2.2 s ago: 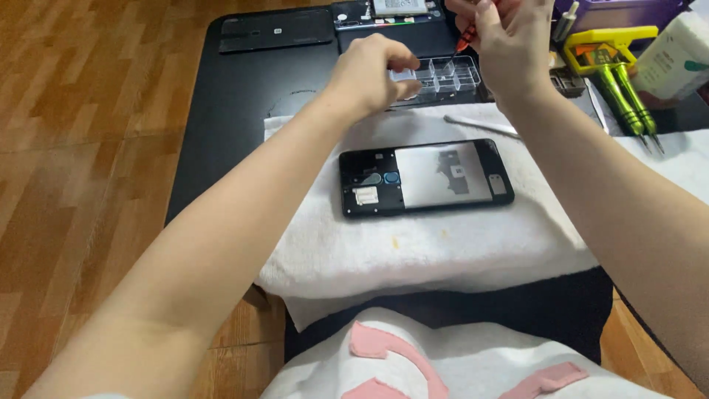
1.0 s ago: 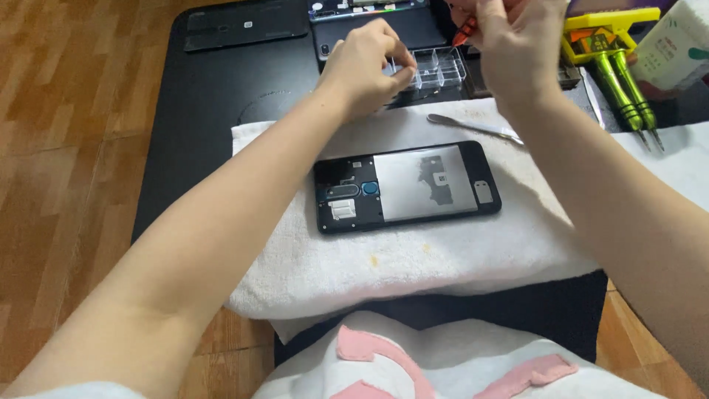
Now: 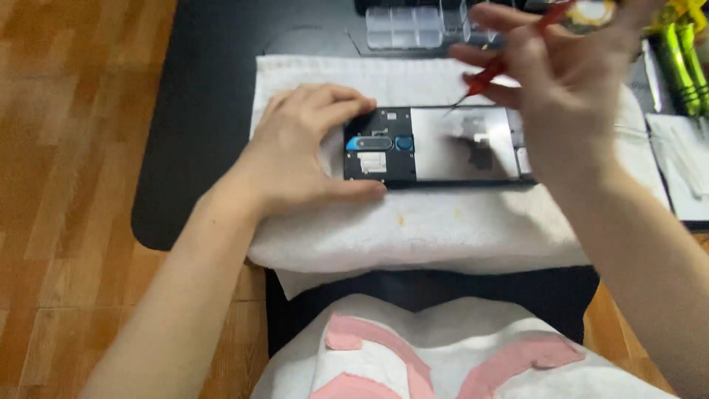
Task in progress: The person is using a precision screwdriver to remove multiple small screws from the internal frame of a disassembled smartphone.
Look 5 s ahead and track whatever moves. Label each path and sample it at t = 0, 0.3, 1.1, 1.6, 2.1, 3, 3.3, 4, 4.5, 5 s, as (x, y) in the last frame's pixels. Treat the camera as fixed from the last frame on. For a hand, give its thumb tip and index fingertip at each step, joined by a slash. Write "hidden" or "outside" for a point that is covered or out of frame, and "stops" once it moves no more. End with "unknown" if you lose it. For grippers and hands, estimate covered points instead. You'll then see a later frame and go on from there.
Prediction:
red precision screwdriver: (507, 59) (448, 26) (443, 29) (431, 24) (428, 26) (418, 26) (434, 23) (429, 23) (420, 24) (422, 27)
left hand: (378, 192)/(375, 104) (381, 184)/(372, 104) (378, 177)/(371, 106) (384, 157)/(371, 112) stops
right hand: (520, 24)/outside (437, 26)/outside (416, 47)/outside (405, 56)/outside (407, 57)/outside (401, 40)/outside (416, 44)/outside (406, 28)/outside (404, 47)/outside (392, 64)/outside

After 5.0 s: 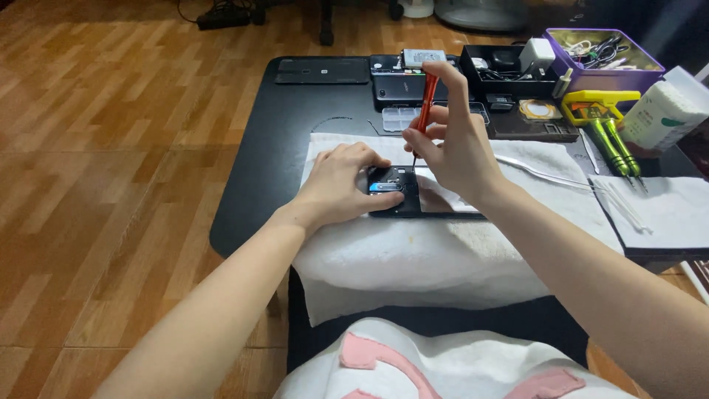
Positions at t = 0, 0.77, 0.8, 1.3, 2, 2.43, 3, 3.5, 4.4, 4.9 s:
right hand: (405, 134)/(425, 71) (411, 135)/(428, 72) (412, 134)/(427, 73) (400, 140)/(426, 75) (411, 127)/(431, 65) (414, 127)/(440, 70) (411, 131)/(430, 71) stops

